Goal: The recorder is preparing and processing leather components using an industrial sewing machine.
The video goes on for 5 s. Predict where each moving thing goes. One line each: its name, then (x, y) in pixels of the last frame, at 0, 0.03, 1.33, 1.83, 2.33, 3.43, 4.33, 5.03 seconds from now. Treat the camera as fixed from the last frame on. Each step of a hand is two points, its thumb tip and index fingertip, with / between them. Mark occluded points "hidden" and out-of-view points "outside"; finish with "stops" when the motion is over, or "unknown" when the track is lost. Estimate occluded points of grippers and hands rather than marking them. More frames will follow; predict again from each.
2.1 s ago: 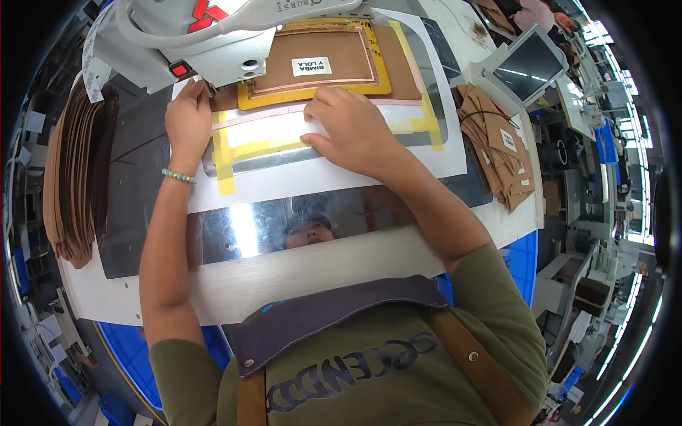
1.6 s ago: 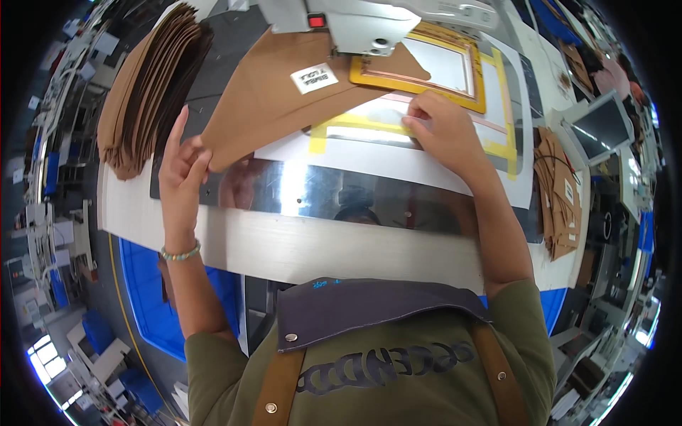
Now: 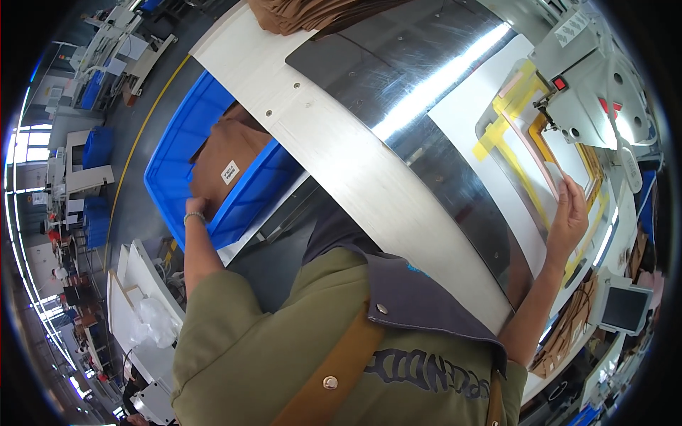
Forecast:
small white rectangular sheet: (569, 157) (569, 157) (578, 165) (566, 160) (571, 162) (573, 164) (577, 165) (581, 164)
left hand: (202, 194)/(193, 194) (210, 190)/(198, 190) (514, 159)/(519, 126) (513, 150)/(520, 122) (510, 149)/(518, 124) (510, 147)/(521, 124) outside outside
right hand: (566, 188)/(566, 177) (567, 188)/(567, 177) (546, 144)/(544, 141) (582, 186)/(581, 185) (579, 207)/(578, 206) (584, 199)/(580, 202) (588, 204)/(586, 190) (592, 208)/(588, 199)

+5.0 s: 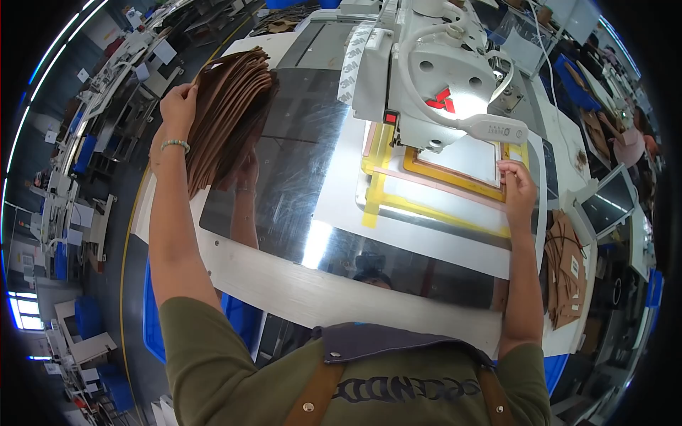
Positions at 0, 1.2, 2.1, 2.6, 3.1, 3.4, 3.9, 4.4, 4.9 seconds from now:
plain brown leather panel: (166, 133) (328, 149) (464, 158) (467, 156) (458, 152) (469, 158) stops
left hand: (195, 89)/(193, 89) (233, 194)/(238, 185) (366, 170)/(382, 160) (363, 180)/(380, 157) (371, 180)/(382, 148) (370, 188)/(377, 157) (366, 186)/(378, 161) (359, 176)/(372, 153) (357, 179)/(370, 154)
right hand: (508, 170)/(500, 166) (399, 193)/(396, 189) (517, 207)/(519, 191) (506, 232)/(519, 209) (511, 230)/(518, 206) (510, 230)/(517, 206) (510, 230)/(516, 207) (587, 250)/(592, 240) (570, 252)/(573, 256)

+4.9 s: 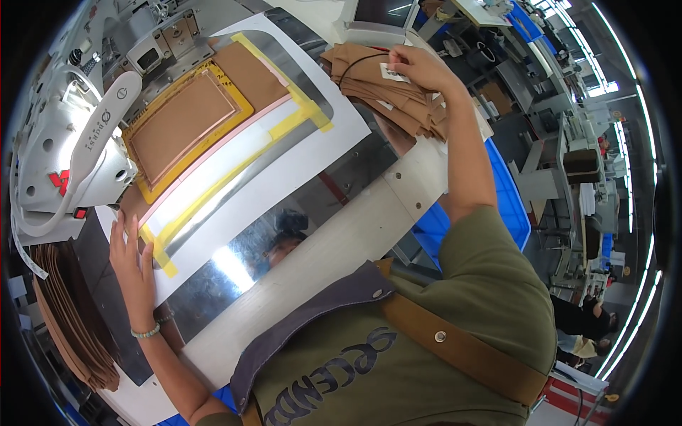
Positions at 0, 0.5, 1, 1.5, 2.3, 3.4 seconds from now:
brown leather pocket piece with white label: (389, 73) (303, 16) (276, 13) (177, 127) (187, 118) (186, 116)
left hand: (146, 242)/(133, 215) (146, 241)/(133, 213) (135, 238)/(121, 211) (138, 192)/(136, 179) (142, 174)/(146, 151) (139, 162)/(139, 144)
right hand: (390, 68)/(398, 67) (306, 2)/(300, 4) outside (185, 110)/(180, 114) (167, 164)/(153, 174) (172, 165)/(156, 180)

